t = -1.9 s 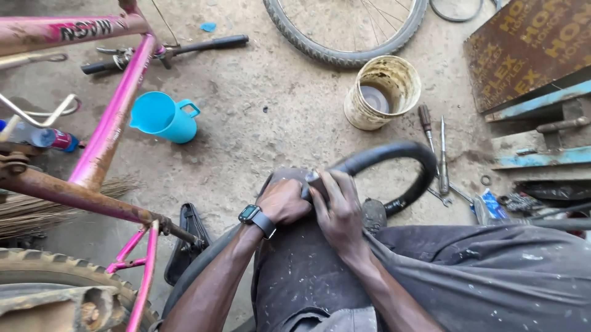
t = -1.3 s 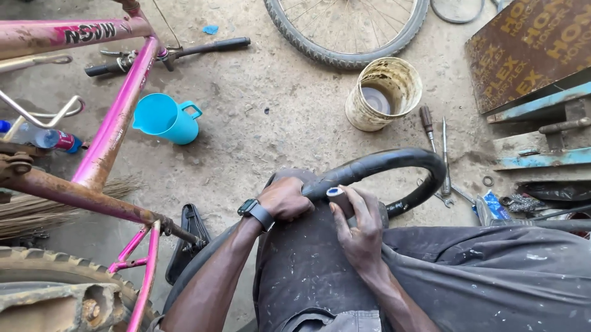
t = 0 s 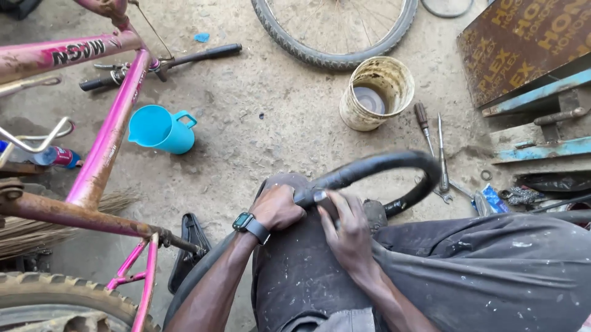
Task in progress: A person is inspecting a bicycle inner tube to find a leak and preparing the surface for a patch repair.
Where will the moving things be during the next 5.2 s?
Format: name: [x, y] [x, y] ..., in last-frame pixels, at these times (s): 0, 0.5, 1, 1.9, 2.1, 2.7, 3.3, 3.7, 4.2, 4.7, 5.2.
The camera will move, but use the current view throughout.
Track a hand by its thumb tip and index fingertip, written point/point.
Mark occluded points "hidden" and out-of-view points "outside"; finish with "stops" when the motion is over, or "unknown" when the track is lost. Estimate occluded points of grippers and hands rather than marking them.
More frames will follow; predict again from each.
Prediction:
black bicycle inner tube: [336, 179] [348, 176] [348, 177] [332, 183] [333, 183] [340, 178] [337, 186] [345, 177] [342, 181] [332, 190] [337, 185]
small sandpaper-wrapped buffing tool: [327, 205] [323, 193] [326, 196] [345, 209] [343, 209] [325, 200] [334, 204] [324, 198] [323, 202] [323, 211] [323, 207]
left hand: [295, 212]/[288, 213] [303, 219]/[296, 211] [298, 218]/[298, 213] [298, 218]/[291, 215] [298, 218]/[292, 216] [302, 215]/[297, 216] [302, 224]/[298, 209] [307, 221]/[300, 204] [304, 220]/[297, 208] [304, 216]/[299, 209] [309, 221]/[303, 214]
right hand: [322, 208]/[326, 191] [315, 196]/[321, 180] [318, 197]/[325, 180] [337, 210]/[343, 196] [336, 209]/[341, 196] [318, 200]/[324, 184] [330, 209]/[334, 190] [316, 199]/[321, 184] [314, 205]/[319, 189] [315, 214]/[321, 197] [317, 206]/[321, 192]

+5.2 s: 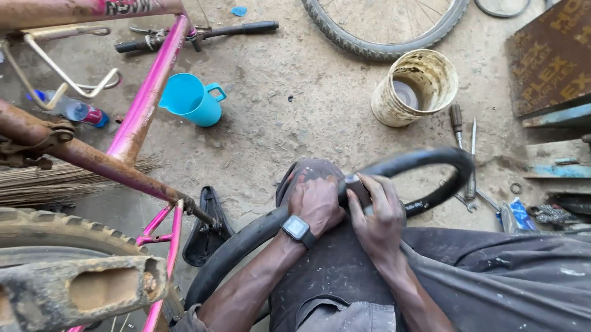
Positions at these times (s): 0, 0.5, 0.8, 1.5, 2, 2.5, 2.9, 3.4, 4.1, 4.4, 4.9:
black bicycle inner tube: [369, 172] [376, 175] [368, 172] [386, 161] [395, 158] [392, 163] [408, 163] [402, 159] [365, 164] [371, 164] [375, 161]
small sandpaper-wrapped buffing tool: [358, 191] [363, 194] [374, 208] [361, 175] [355, 170] [359, 177] [369, 173] [361, 171] [375, 203] [367, 189] [367, 184]
left hand: [336, 204]/[329, 197] [340, 209]/[333, 200] [335, 198]/[332, 188] [333, 198]/[328, 192] [333, 199]/[327, 192] [337, 199]/[331, 193] [336, 199]/[336, 191] [333, 197]/[330, 188] [330, 195]/[328, 189] [333, 195]/[330, 185] [337, 197]/[330, 184]
right hand: [352, 190]/[359, 175] [354, 193]/[363, 178] [366, 208]/[377, 191] [351, 175]/[362, 160] [344, 170]/[353, 153] [350, 179]/[359, 161] [358, 175]/[368, 157] [349, 172]/[359, 155] [363, 199]/[372, 184] [358, 189]/[367, 171] [359, 183]/[367, 166]

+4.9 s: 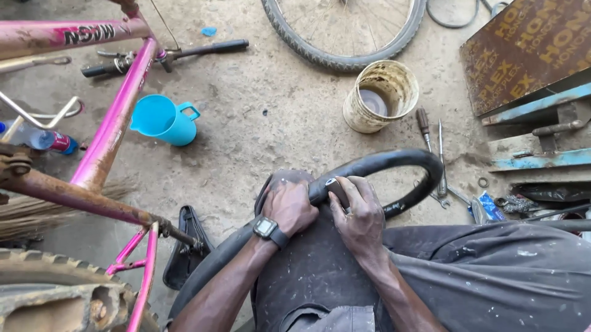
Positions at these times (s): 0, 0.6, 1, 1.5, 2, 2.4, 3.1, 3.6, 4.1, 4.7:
black bicycle inner tube: [345, 171] [343, 177] [343, 171] [343, 170] [345, 170] [333, 183] [349, 171] [330, 175] [332, 173] [360, 157]
small sandpaper-wrapped buffing tool: [338, 193] [337, 197] [334, 193] [337, 191] [339, 190] [356, 190] [336, 189] [351, 187] [353, 185] [329, 174]
right hand: [330, 192]/[336, 176] [329, 201]/[333, 187] [327, 198]/[331, 183] [330, 194]/[333, 178] [333, 196]/[336, 180] [345, 194]/[353, 176] [328, 192]/[335, 174] [343, 191]/[353, 175] [344, 188]/[354, 171] [321, 174]/[329, 159]

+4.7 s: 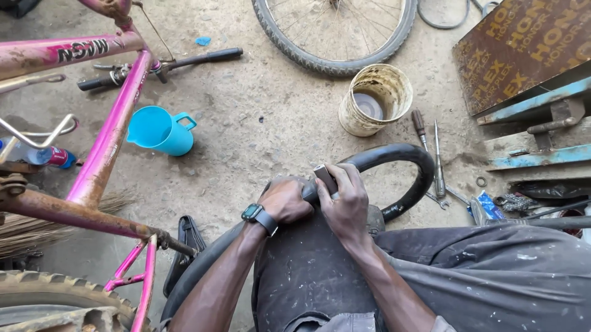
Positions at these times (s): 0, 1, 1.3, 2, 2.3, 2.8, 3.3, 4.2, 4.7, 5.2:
black bicycle inner tube: [356, 162] [348, 176] [344, 164] [359, 165] [357, 163] [346, 173] [359, 177] [354, 173] [329, 178] [332, 178]
small sandpaper-wrapped buffing tool: [326, 180] [329, 195] [325, 185] [330, 187] [329, 184] [333, 198] [339, 198] [337, 195] [338, 204] [343, 204]
left hand: [305, 207]/[304, 208] [309, 209]/[306, 204] [302, 203]/[300, 204] [319, 197]/[320, 188] [316, 204]/[321, 192] [311, 206]/[313, 203] [321, 205]/[323, 206] [314, 197]/[320, 197] [307, 210]/[303, 202] [303, 210]/[304, 209]
right hand: [318, 180]/[326, 165] [322, 195]/[329, 181] [319, 184]/[323, 173] [322, 185]/[331, 172] [322, 182]/[329, 170] [327, 197]/[332, 184] [331, 199]/[340, 184] [331, 197]/[337, 182] [327, 203]/[338, 187] [334, 205]/[343, 186]

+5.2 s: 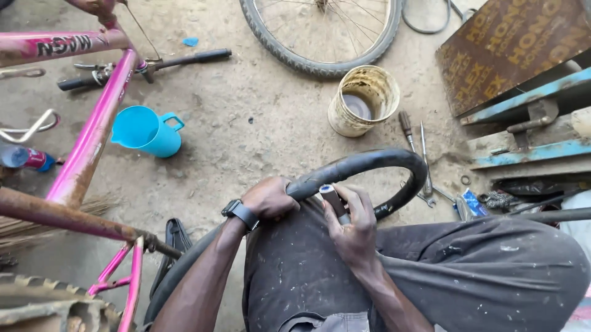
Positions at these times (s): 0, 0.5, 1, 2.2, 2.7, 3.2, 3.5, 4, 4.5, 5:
black bicycle inner tube: [321, 176] [322, 177] [322, 184] [353, 177] [354, 175] [355, 170] [321, 186] [319, 189] [313, 193] [310, 193]
small sandpaper-wrapped buffing tool: [333, 201] [345, 200] [346, 172] [319, 190] [317, 188] [316, 182] [343, 195] [340, 190] [332, 182] [327, 180]
left hand: [294, 207]/[294, 207] [293, 207]/[291, 207] [303, 210]/[298, 202] [303, 213]/[295, 198] [301, 213]/[296, 206] [300, 212]/[294, 204] [301, 210]/[294, 203] [306, 211]/[299, 199] [305, 211]/[296, 200] [301, 210]/[294, 202]
right hand: [324, 202]/[333, 183] [335, 203]/[344, 188] [335, 174]/[345, 160] [311, 193]/[316, 177] [308, 191]/[312, 174] [309, 185]/[312, 167] [333, 196]/[340, 180] [331, 192]/[339, 178] [321, 182]/[331, 165] [317, 181]/[324, 163]

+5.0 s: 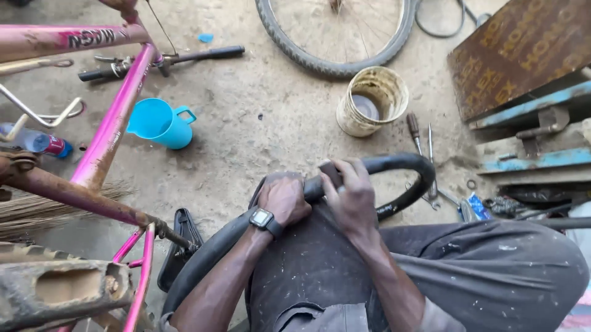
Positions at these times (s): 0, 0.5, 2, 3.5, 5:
black bicycle inner tube: [315, 188] [312, 188] [342, 175] [327, 171] [321, 168]
small sandpaper-wrapped buffing tool: [331, 175] [328, 179] [325, 196] [336, 201] [337, 181]
left hand: [305, 205]/[298, 197] [304, 204]/[298, 193] [301, 204]/[295, 193] [304, 199]/[302, 194] [298, 195]/[296, 199]
right hand: [321, 176]/[329, 159] [318, 179]/[328, 166] [317, 196]/[324, 184] [327, 204]/[337, 188] [328, 183]/[337, 169]

